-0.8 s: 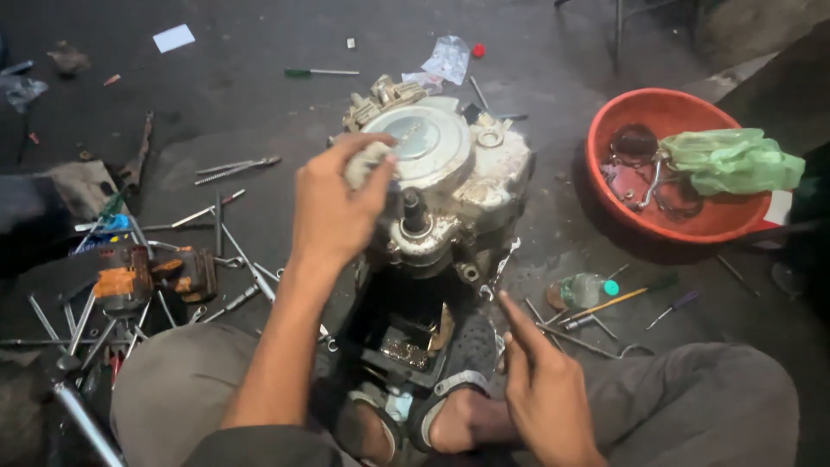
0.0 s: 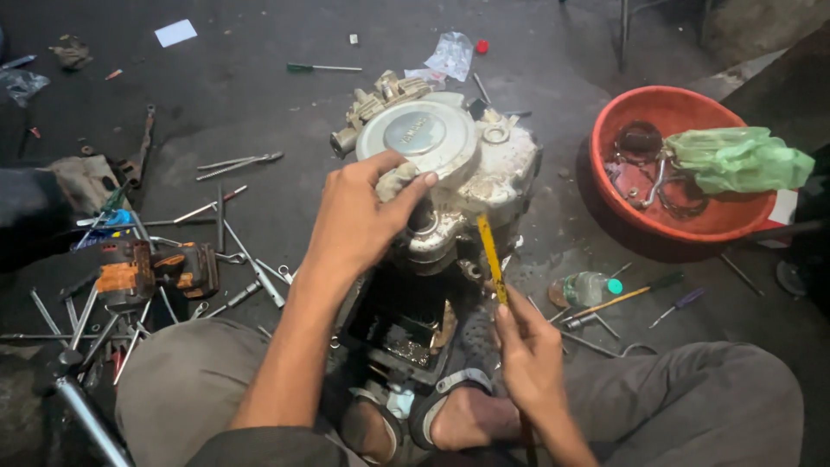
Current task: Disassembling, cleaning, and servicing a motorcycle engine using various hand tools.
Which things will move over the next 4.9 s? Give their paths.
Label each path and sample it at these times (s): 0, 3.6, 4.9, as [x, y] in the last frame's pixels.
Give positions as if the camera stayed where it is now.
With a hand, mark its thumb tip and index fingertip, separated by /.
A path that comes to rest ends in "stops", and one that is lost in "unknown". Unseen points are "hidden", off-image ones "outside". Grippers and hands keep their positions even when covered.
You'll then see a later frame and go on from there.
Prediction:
small off-white rag: [396, 180] hidden [419, 177]
yellow and orange hacksaw blade: [508, 324] [438, 282] [476, 304]
left hand: [430, 180]/[409, 162] [429, 210]/[411, 180] [441, 180]/[414, 166]
right hand: [498, 310]/[493, 284] [447, 297]/[446, 289] [462, 282]/[452, 289]

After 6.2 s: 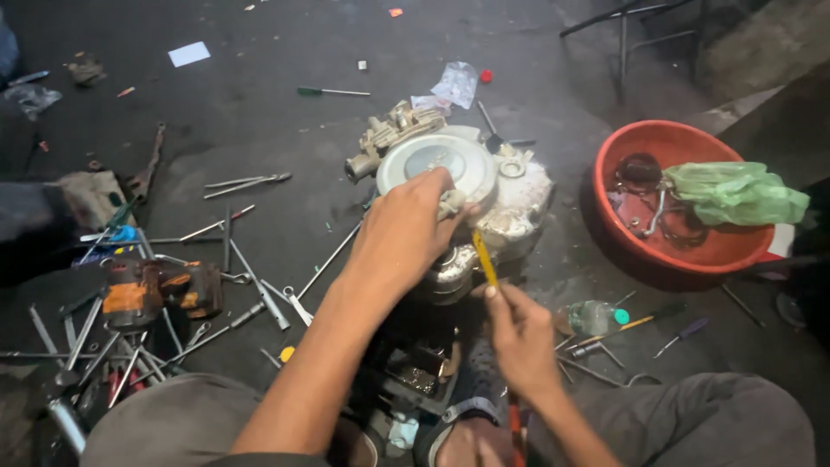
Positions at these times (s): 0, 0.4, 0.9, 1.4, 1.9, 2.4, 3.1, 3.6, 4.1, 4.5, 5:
small off-white rag: [450, 204] [452, 202] [452, 202] [456, 202] [456, 203] [458, 197] [325, 170] [396, 219] [395, 212] [398, 207] [396, 205]
yellow and orange hacksaw blade: [504, 337] [510, 335] [507, 358] [501, 352] [501, 348] [513, 332] [520, 319] [517, 301] [490, 300] [482, 296] [479, 294]
left hand: [474, 208]/[446, 190] [473, 207]/[447, 192] [474, 206]/[447, 192] [480, 206]/[451, 193] [478, 208]/[449, 192] [481, 202]/[452, 184] [315, 181]/[335, 151] [421, 222]/[419, 194] [429, 218]/[413, 190] [437, 214]/[418, 187] [442, 214]/[415, 190]
right hand: [484, 297]/[468, 300] [484, 299]/[467, 303] [489, 326]/[481, 305] [490, 345]/[490, 295] [492, 341]/[491, 290] [501, 326]/[500, 285] [499, 306]/[492, 267] [489, 283]/[488, 252] [477, 279]/[466, 265] [476, 287]/[470, 272] [476, 295]/[474, 277]

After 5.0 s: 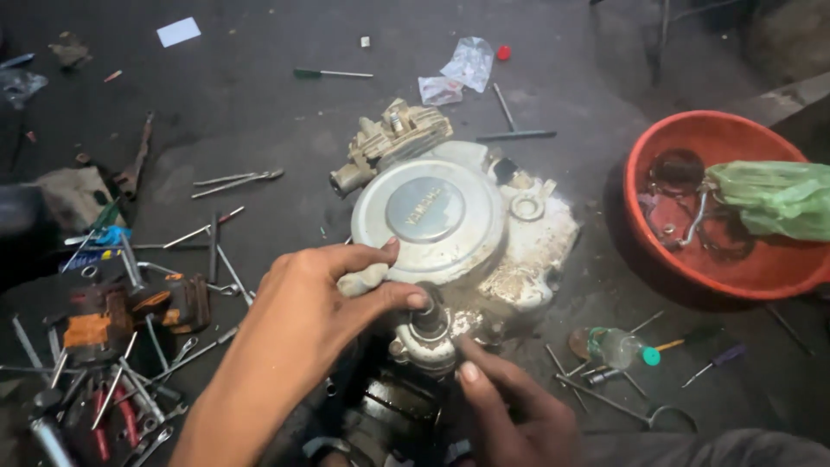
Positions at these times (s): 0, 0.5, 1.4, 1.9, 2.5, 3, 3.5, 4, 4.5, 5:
small off-white rag: [362, 279] [366, 282] [363, 300] [363, 307] [362, 302] [375, 289] [374, 286] [365, 291] [372, 275] [432, 273]
yellow and orange hacksaw blade: [476, 376] [482, 367] [483, 363] [489, 350] [524, 343] [525, 318] [522, 320] [755, 346] [721, 446] [655, 428]
silver motorcycle engine: [450, 240] [450, 240] [450, 240] [450, 240] [450, 240] [450, 240] [450, 240] [450, 240] [468, 280] [458, 297]
left hand: [420, 297]/[391, 251] [422, 297]/[392, 250] [417, 319]/[384, 272] [414, 323]/[385, 271] [413, 322]/[381, 270] [406, 305]/[389, 269] [405, 304]/[384, 261] [393, 309]/[403, 257] [412, 263]/[401, 232] [483, 262]/[469, 240]
right hand: [472, 380]/[470, 350] [475, 361]/[473, 336] [477, 365]/[473, 338] [487, 360]/[485, 340] [479, 336]/[474, 312] [488, 314]/[491, 291] [475, 315]/[481, 294] [733, 359]/[723, 336] [741, 423]/[741, 398] [669, 340]/[655, 291]

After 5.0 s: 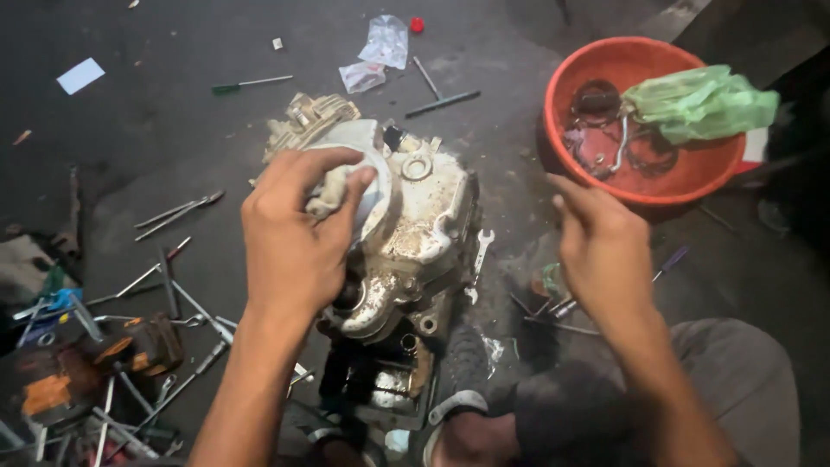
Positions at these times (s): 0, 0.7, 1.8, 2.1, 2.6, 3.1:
yellow and orange hacksaw blade: [585, 302] [517, 303] [494, 327] [466, 366] [468, 371] [412, 401]
silver motorcycle engine: [376, 221] [425, 214] [419, 203] [416, 207] [416, 218] [407, 226]
right hand: [564, 217]/[545, 179] [495, 282]/[495, 260] [487, 309]/[488, 290] [456, 347]/[457, 325] [455, 354]/[457, 339] [400, 388]/[399, 368]

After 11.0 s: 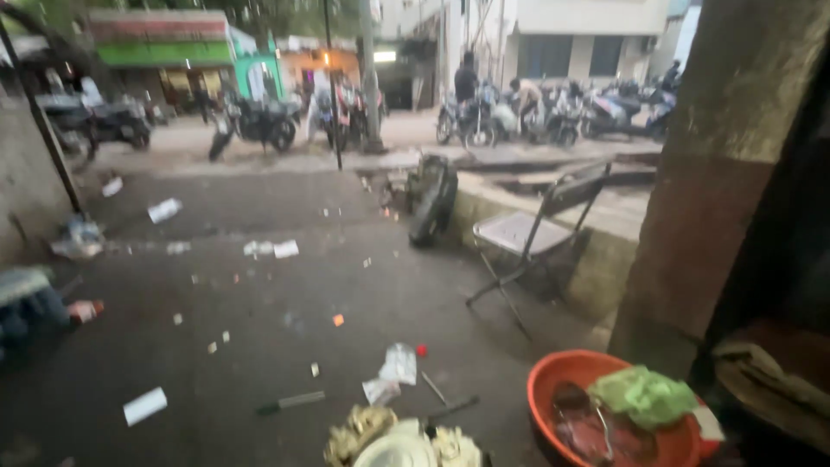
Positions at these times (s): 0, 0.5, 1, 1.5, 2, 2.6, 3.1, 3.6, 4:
left hand: [363, 444]/[370, 404] outside outside outside outside outside outside outside outside

